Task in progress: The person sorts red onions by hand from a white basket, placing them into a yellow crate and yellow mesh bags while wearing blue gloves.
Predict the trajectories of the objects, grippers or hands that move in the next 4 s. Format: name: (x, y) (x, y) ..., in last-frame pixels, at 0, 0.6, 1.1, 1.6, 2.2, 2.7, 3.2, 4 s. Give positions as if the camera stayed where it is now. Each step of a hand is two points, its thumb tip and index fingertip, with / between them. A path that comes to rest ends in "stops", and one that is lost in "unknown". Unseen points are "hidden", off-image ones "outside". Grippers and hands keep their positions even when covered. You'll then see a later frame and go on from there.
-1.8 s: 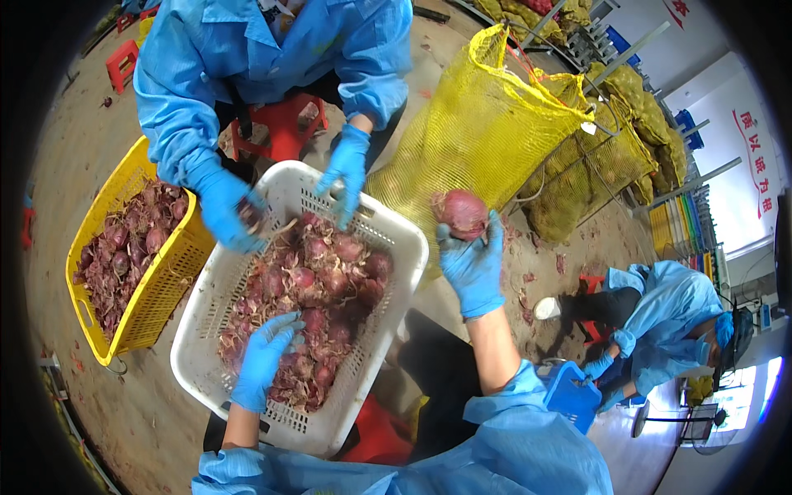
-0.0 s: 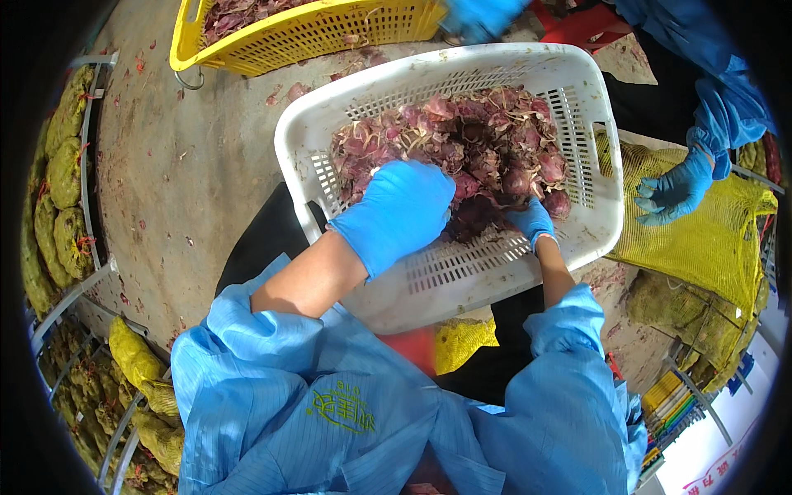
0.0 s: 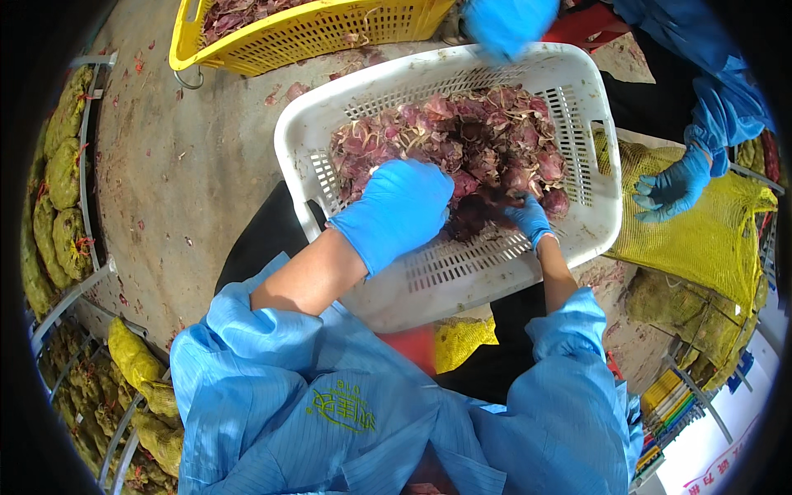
red onion: (520, 181) (472, 189) (513, 206) (646, 227) hidden hidden hidden hidden
red onion: (554, 203) (554, 203) (554, 203) (554, 203) (554, 203) (538, 194) (516, 194) (514, 198)
left hand: (437, 209)/(434, 190) (479, 224)/(477, 151) (489, 230)/(521, 168) (485, 225)/(517, 187) (452, 228)/(465, 203) (446, 223)/(449, 198) (448, 237)/(445, 187) (498, 231)/(511, 156)
right hand: (500, 208)/(508, 196) (474, 209)/(475, 160) (549, 203)/(512, 176) (659, 238)/(649, 225) (748, 235)/(747, 228) (535, 205)/(554, 190) (533, 210)/(527, 177) (517, 198)/(516, 167)

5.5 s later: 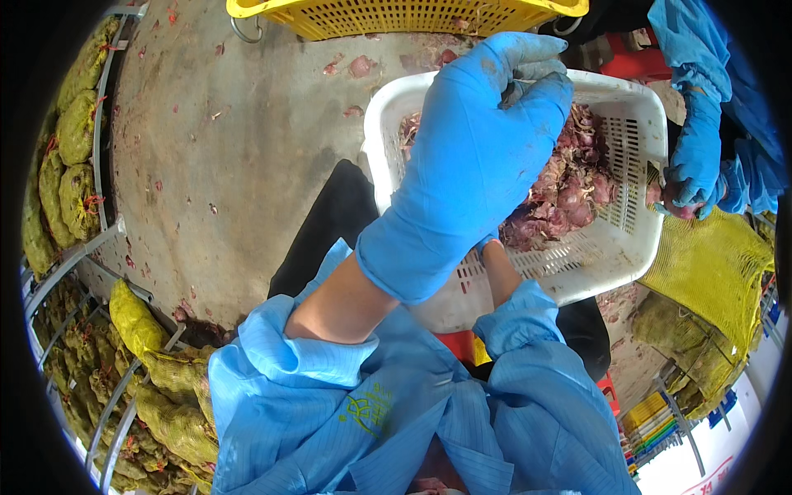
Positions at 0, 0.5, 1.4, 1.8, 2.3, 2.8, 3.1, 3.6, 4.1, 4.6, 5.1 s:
red onion: hidden (531, 226) (570, 225) (702, 293) hidden hidden hidden hidden hidden hidden hidden
red onion: hidden hidden hidden hidden hidden hidden hidden (475, 215) (561, 201) (574, 220) (581, 233)
left hand: (565, 81)/(560, 56) (537, 198)/(542, 158) (559, 243)/(604, 200) (583, 235)/(600, 205) (565, 241)/(574, 219) (608, 191)/(613, 179) (608, 147)/(615, 133) (552, 136)/(566, 123) (587, 198)/(579, 164) (577, 190)/(570, 183) (589, 197)/(578, 198)
right hand: (457, 211)/(464, 211) (562, 224)/(531, 192) (594, 222)/(571, 198) (715, 311)/(711, 285) (755, 290)/(754, 291) (588, 276)/(592, 256) (472, 246)/(466, 229) (485, 189)/(466, 192) (589, 210)/(566, 186) (577, 232)/(596, 196) (588, 255)/(609, 214)

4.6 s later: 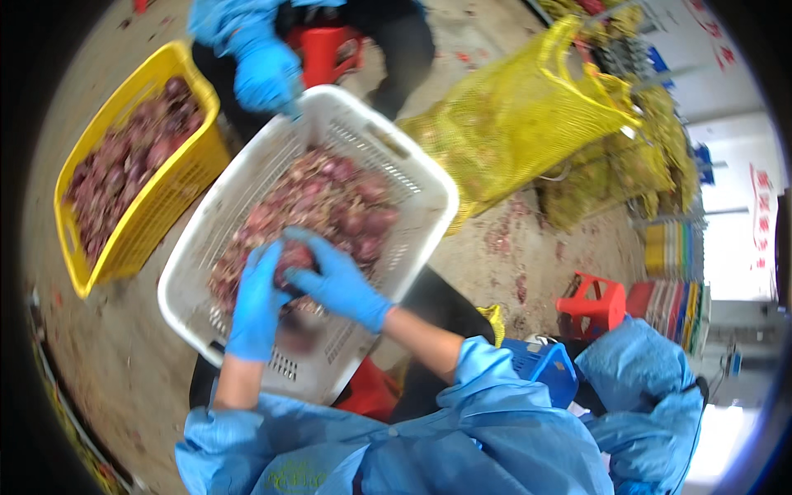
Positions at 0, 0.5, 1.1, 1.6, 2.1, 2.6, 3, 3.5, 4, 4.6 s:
red onion: (295, 262) (310, 264) (542, 184) (625, 112) hidden hidden hidden hidden hidden hidden
red onion: hidden hidden hidden hidden hidden hidden (286, 289) (303, 308) (342, 337) (600, 86)
left hand: (272, 245)/(281, 239) (287, 238)/(304, 238) (326, 266)/(335, 267) (319, 268)/(329, 260) (268, 227)/(283, 217) (203, 255)/(223, 240) (219, 268)/(229, 250) (311, 332)/(309, 274) (354, 354)/(330, 311) (358, 346)/(350, 333)
right hand: (292, 272)/(293, 230) (313, 277)/(313, 229) (574, 183)/(543, 167) (654, 99)/(668, 107) (399, 273)/(395, 255) (318, 316)/(331, 288) (288, 287)/(279, 277) (311, 291)/(297, 294) (336, 341)/(330, 315) (586, 88)/(611, 76)

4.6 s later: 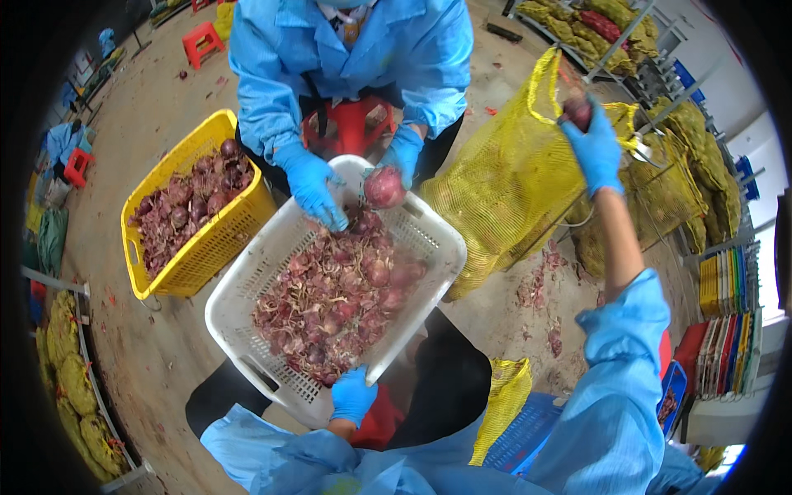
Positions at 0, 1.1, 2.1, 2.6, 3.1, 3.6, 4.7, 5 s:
red onion: hidden hidden (333, 352) (324, 329) (330, 336) (339, 375) (632, 93) hidden
left hand: (372, 382)/(366, 370) (364, 378)/(358, 366) (327, 370)/(320, 362) (328, 342)/(317, 325) (310, 349)/(304, 323) (324, 367)/(327, 354) (352, 396)/(350, 382) (353, 402)/(351, 388)
right hand: (561, 118)/(588, 97) (467, 236)/(461, 218) (356, 313)/(363, 297) (347, 317)/(354, 295) (347, 321)/(328, 314) (335, 386)/(321, 347) (616, 98)/(643, 84) (615, 92)/(629, 85)

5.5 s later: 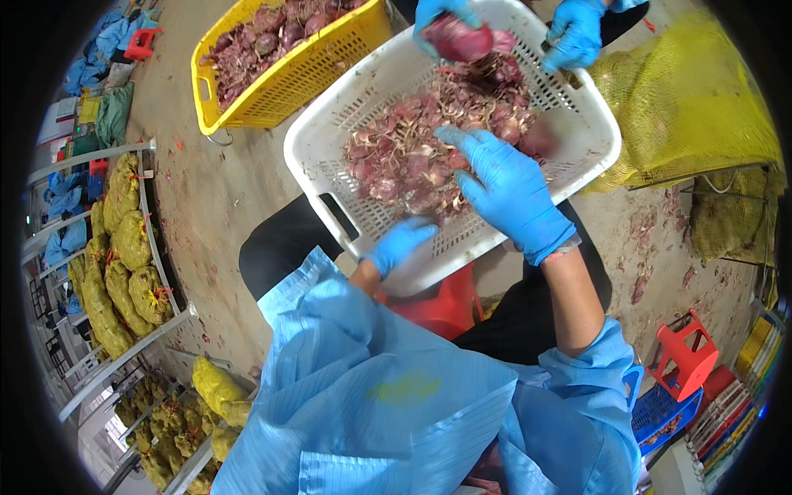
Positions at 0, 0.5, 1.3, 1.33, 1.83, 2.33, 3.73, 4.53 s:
large red onion: hidden (428, 205) (442, 166) (440, 168) (421, 183) (497, 129) (520, 138) (504, 207)
left hand: (435, 237)/(431, 221) (434, 239)/(435, 229) (414, 150)/(431, 137) (412, 150)/(429, 137) (440, 211)/(440, 167) (400, 199)/(387, 177) (405, 211)/(402, 196) (410, 183)/(436, 168)
right hand: (466, 166)/(456, 133) (468, 166)/(468, 133) (436, 198)/(444, 132) (435, 199)/(442, 131) (422, 208)/(421, 154) (534, 101)/(496, 93) (562, 118)/(527, 107) (527, 202)/(515, 182)

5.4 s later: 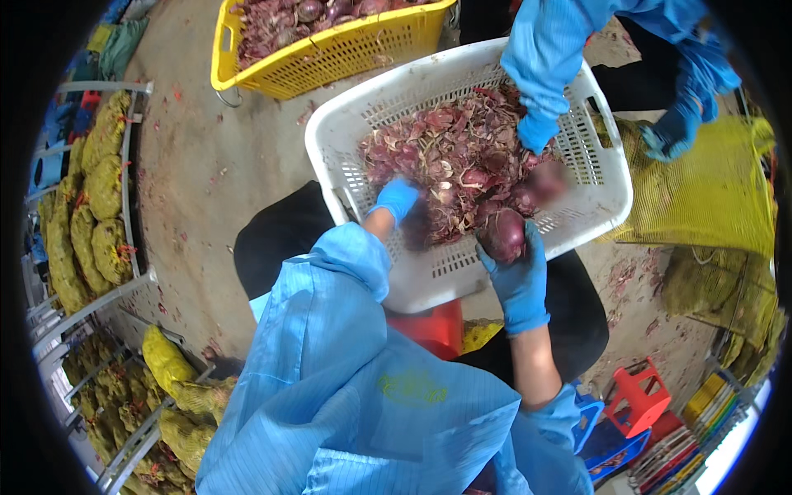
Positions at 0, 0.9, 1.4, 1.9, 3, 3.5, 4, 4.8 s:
large red onion: (502, 234) (522, 224) (490, 261) (497, 306) hidden hidden hidden hidden
small red onion: hidden (450, 179) (442, 211) (495, 257) hidden hidden hidden hidden
left hand: (414, 197)/(413, 186) (427, 160)/(463, 164) (434, 184)/(451, 178) (497, 247)/(502, 231) (482, 272)/(478, 261) (481, 269)/(481, 258) (466, 195)/(463, 168) (324, 58)/(320, 48)
right hand: (523, 234)/(511, 214) (556, 218)/(522, 200) (487, 263)/(493, 223) (513, 277)/(491, 269) unknown

